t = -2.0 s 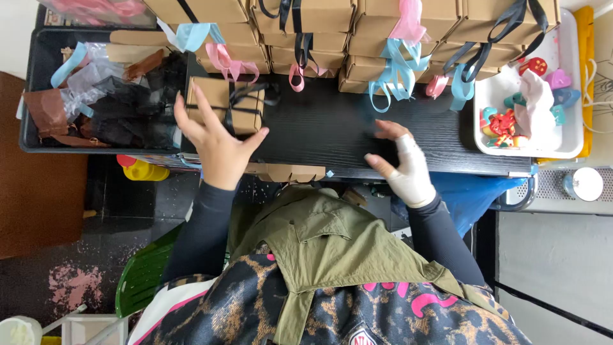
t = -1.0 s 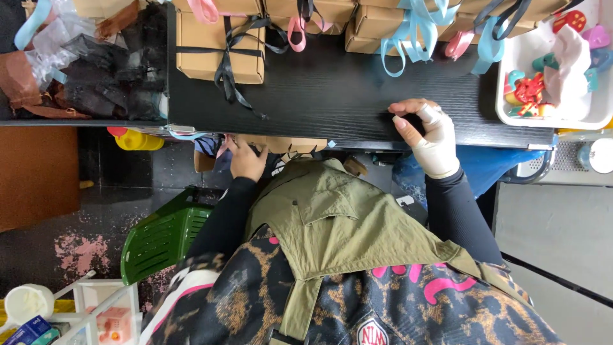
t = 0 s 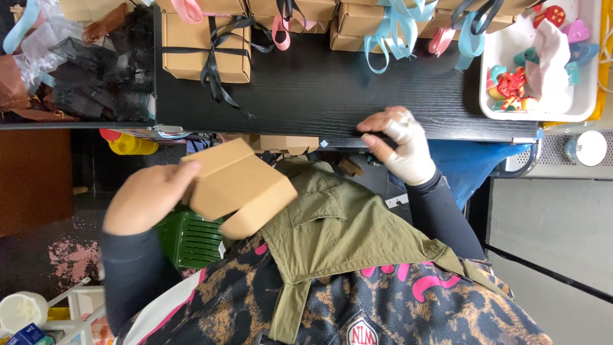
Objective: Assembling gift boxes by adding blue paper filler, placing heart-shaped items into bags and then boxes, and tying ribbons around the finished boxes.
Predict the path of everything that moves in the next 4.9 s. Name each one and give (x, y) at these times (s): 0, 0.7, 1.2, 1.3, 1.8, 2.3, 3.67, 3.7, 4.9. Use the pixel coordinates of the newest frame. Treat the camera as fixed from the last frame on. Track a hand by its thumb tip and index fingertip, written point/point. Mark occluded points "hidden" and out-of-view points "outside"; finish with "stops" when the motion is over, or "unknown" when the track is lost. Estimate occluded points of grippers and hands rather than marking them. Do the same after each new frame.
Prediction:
cardboard box with hinged lid: (239, 187) (343, 124) (350, 89) (346, 89) (338, 67) stops
blue plastic bag: (465, 168) (465, 168) (465, 168) (465, 168) (465, 168) (452, 168) (442, 167) (443, 167) (439, 162)
left hand: (196, 166)/(184, 195) (273, 100)/(307, 118) (316, 115)/(305, 57) (307, 107)/(296, 51) (313, 85)/(283, 57) (374, 193)/(368, 192) (379, 153)/(390, 150) (380, 152)/(392, 147) (371, 156)/(370, 150)
right hand: (363, 141)/(365, 130) (358, 123)/(369, 103) (381, 96)/(382, 87) (393, 102)/(411, 79) (469, 158)/(501, 170) (423, 153)/(417, 156) (365, 157)/(365, 150) (368, 155)/(367, 147) (446, 151)/(441, 151)

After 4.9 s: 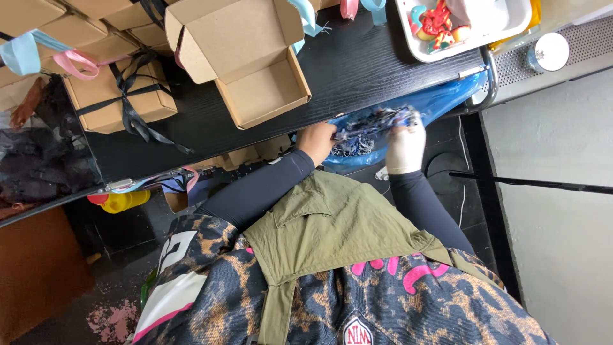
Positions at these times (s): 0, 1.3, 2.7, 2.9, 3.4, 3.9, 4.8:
blue plastic bag: (393, 129) (395, 130) (408, 124) (396, 128) (414, 122) stops
bunch of blue shredded paper: (388, 120) (470, 128) (386, 138) (401, 145) (354, 148) (286, 135) (265, 87)
left hand: (336, 141)/(334, 135) (337, 137)/(347, 125) (356, 147)/(357, 143) (353, 146)/(353, 143) (334, 120)/(369, 135) (270, 115)/(282, 107) (279, 131)/(263, 99)
right hand: (400, 115)/(395, 116) (500, 126)/(476, 112) (388, 121)/(391, 122) (400, 125)/(401, 120) (358, 134)/(355, 132) (306, 155)/(290, 137) (288, 129)/(281, 101)

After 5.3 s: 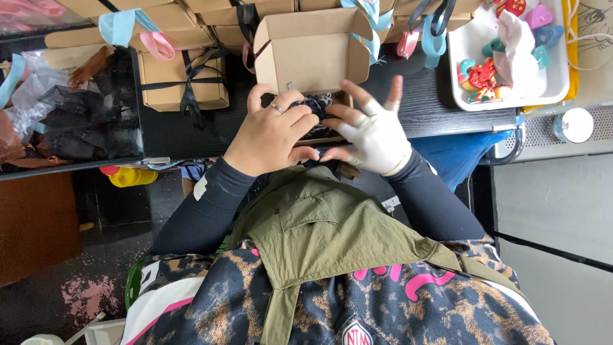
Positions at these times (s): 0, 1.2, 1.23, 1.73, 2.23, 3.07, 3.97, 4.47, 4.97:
bunch of blue shredded paper: (314, 110) (317, 117) (317, 118) (313, 121) (306, 117) (301, 109) stops
white wiping cloth: (515, 53) (515, 53) (515, 53) (515, 53) (515, 53) (503, 36) hidden hidden hidden
left hand: (324, 157)/(313, 121) (318, 153)/(293, 137) (317, 153)/(291, 137) (321, 158)/(299, 124) (306, 155)/(286, 135) (293, 148)/(284, 115) (287, 140)/(283, 122) stops
right hand: (322, 158)/(327, 121) (335, 166)/(347, 131) (335, 167)/(347, 132) (319, 167)/(337, 120) (312, 166)/(325, 124) (495, 54)/(517, 44) unknown

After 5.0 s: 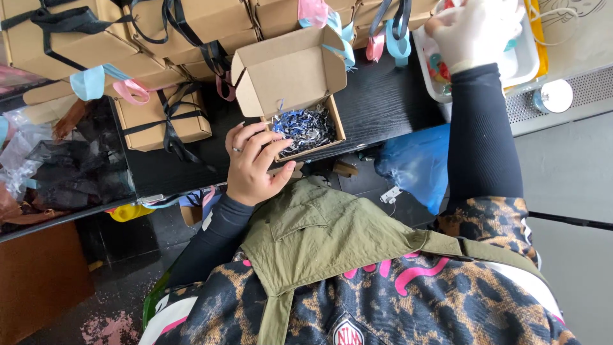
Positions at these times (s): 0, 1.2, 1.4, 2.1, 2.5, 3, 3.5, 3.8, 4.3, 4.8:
white wiping cloth: hidden (330, 145) (327, 158) (333, 159) (339, 193) (366, 157) (328, 151) (329, 148) (344, 180) (357, 166)
red and yellow star candle: hidden (320, 170) (315, 171) (313, 163) (306, 154) (320, 161) (316, 172) (318, 178) (336, 169) (308, 169)
left hand: (294, 161)/(288, 142) (301, 168)/(319, 135) (292, 167)/(302, 122) (304, 175)/(307, 144) (294, 167)/(304, 136) (306, 174)/(319, 142) (316, 183)/(310, 155) (316, 188)/(309, 164) (331, 185)/(330, 157) (323, 186)/(305, 148)
right hand: (444, 26)/(466, 9) (353, 172)/(333, 115) (331, 180)/(313, 157) (319, 177)/(325, 147) (318, 199)/(336, 184) (345, 150)/(371, 148) (348, 181)/(310, 162) (331, 150)/(312, 137) (365, 171)/(319, 167) (358, 159)/(356, 167)

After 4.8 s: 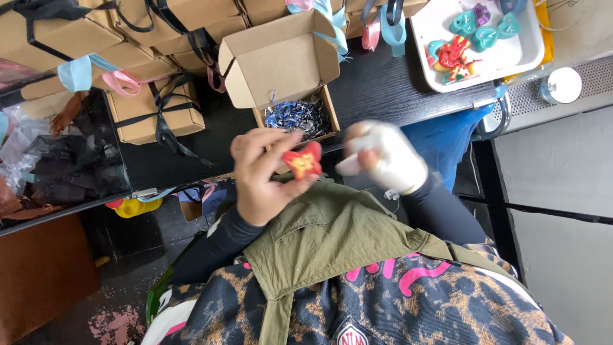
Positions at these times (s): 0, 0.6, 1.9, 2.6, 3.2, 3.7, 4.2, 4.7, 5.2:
white wiping cloth: (354, 158) hidden (362, 146) (326, 157) (321, 167) (313, 181) (323, 174) (343, 194) (354, 179)
red and yellow star candle: (303, 161) (222, 143) (220, 135) stops
teal heart candle: (484, 37) (491, 30) (335, 140) (321, 181) (302, 168) (283, 155) (326, 177) (316, 181) (202, 159)
left hand: (320, 179)/(300, 139) (237, 147)/(208, 132) (315, 161)/(311, 122) (309, 175)/(304, 148) (316, 178)/(307, 133) (295, 173)/(283, 141) (334, 192)/(330, 166) (321, 198)/(315, 169) (215, 162)/(200, 155)
right hand: (356, 151)/(354, 159) (479, 42)/(503, 16) (328, 162)/(336, 126) (345, 161)/(330, 128) (325, 175)/(311, 153) (320, 186)/(308, 165) (353, 176)/(304, 169) (344, 176)/(333, 189) (510, 48)/(534, 23)

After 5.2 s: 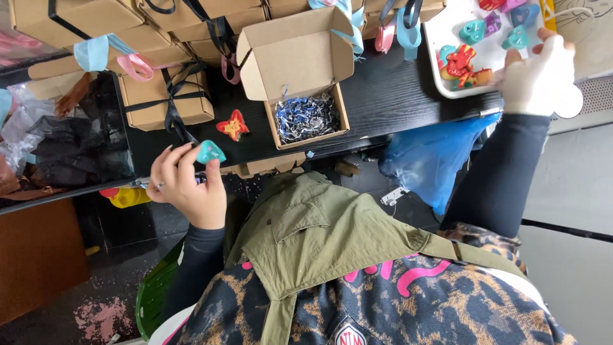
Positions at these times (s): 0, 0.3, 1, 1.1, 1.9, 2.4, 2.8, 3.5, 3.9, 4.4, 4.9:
white wiping cloth: (359, 181) (367, 172) (389, 148) (374, 148) (307, 157) (330, 151) (319, 159) (325, 187) (333, 185) (415, 74) (523, 16)
teal heart candle: (516, 38) (515, 37) (373, 126) (351, 138) (314, 169) (304, 172) (272, 153) (307, 174) (304, 178) (244, 158) (233, 150)
left hand: (221, 156)/(206, 149) (219, 148)/(202, 142) (278, 164)/(276, 137) (304, 171)/(310, 128) (311, 178)/(300, 149) (317, 178)/(311, 141) (281, 167)/(276, 130) (317, 200)/(319, 157) (319, 201)/(311, 162) (268, 173)/(244, 147) (249, 156)/(224, 137)
right hand: (513, 63)/(538, 40) (500, 46)/(531, 38) (364, 134)/(394, 122) (341, 152)/(375, 131) (329, 175)/(317, 138) (320, 178)/(323, 157) (319, 180)/(319, 164) (333, 165)/(294, 153) (327, 165)/(295, 140) (418, 103)/(442, 80) (479, 67)/(495, 50)

